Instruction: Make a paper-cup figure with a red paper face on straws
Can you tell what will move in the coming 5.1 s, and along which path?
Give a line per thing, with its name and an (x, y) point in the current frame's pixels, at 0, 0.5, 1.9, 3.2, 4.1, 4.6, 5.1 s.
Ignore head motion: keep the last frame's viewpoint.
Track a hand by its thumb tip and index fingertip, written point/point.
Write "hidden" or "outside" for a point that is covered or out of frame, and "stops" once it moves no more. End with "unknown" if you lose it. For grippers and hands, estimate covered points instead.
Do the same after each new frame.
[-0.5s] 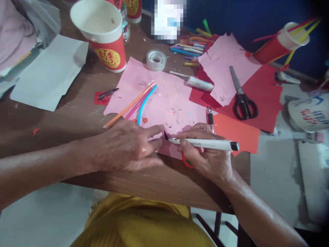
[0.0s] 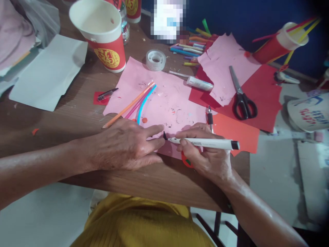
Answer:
white marker pen: (204, 143) (201, 145) (205, 143) (205, 143) (203, 142) (220, 130) (228, 129)
right hand: (182, 140)/(175, 141) (180, 141)/(174, 143) (182, 140)/(175, 139) (182, 140)/(176, 141) (182, 140)/(176, 140) (198, 128)/(197, 125) (206, 126)/(205, 120)

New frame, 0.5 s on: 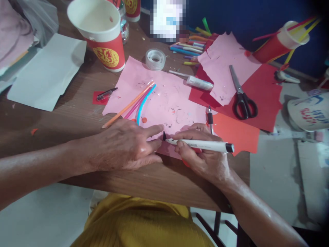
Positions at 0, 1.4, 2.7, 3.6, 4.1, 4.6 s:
white marker pen: (200, 145) (205, 143) (205, 143) (203, 142) (220, 130) (228, 129)
right hand: (180, 141)/(173, 143) (182, 140)/(175, 139) (182, 140)/(176, 141) (182, 140)/(176, 140) (198, 128)/(197, 125) (206, 126)/(205, 120)

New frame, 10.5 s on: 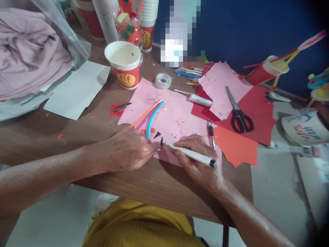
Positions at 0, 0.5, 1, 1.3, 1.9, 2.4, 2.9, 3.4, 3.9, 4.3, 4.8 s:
white marker pen: (190, 154) (191, 155) (190, 157) (190, 156) (190, 159) (191, 161) (194, 157) (192, 155) (194, 159) (191, 154) (192, 157)
right hand: (177, 150)/(175, 148) (177, 151)/(174, 150) (177, 152)/(175, 151) (178, 152)/(175, 151) (178, 154)/(174, 154) (178, 156)/(175, 156) (180, 152)/(177, 150) (177, 153)/(175, 150) (178, 154)/(177, 153) (177, 151)/(175, 148) (177, 154)/(176, 152)

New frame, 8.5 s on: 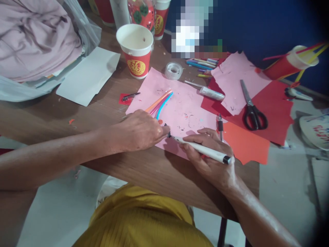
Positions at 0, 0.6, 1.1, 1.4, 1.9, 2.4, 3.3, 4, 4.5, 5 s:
white marker pen: (202, 149) (204, 150) (202, 150) (201, 150) (205, 148) (203, 149) (205, 148) (205, 148) (206, 146) (209, 144)
right hand: (185, 145)/(184, 143) (185, 146)/(185, 144) (184, 146)/(182, 144) (184, 146)/(182, 144) (188, 144)/(185, 142) (186, 145)/(184, 143) (186, 144)/(185, 142) (187, 145)/(184, 143) (189, 143)/(186, 141) (192, 141)/(190, 139)

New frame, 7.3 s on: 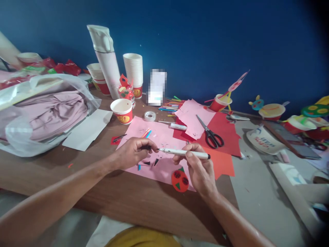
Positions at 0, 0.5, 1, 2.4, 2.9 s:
white marker pen: (184, 153) (179, 157) (178, 157) (166, 145) hidden
black marker cap: (147, 148) (149, 152) (150, 154) hidden hidden
left hand: (150, 152)/(157, 150) (153, 155)/(160, 152) (152, 158)/(161, 155) (151, 151)/(157, 152) unknown
right hand: (187, 152)/(184, 152) (178, 158)/(177, 156) (178, 158)/(177, 157) (172, 162)/(168, 150) (158, 164)/(153, 166)

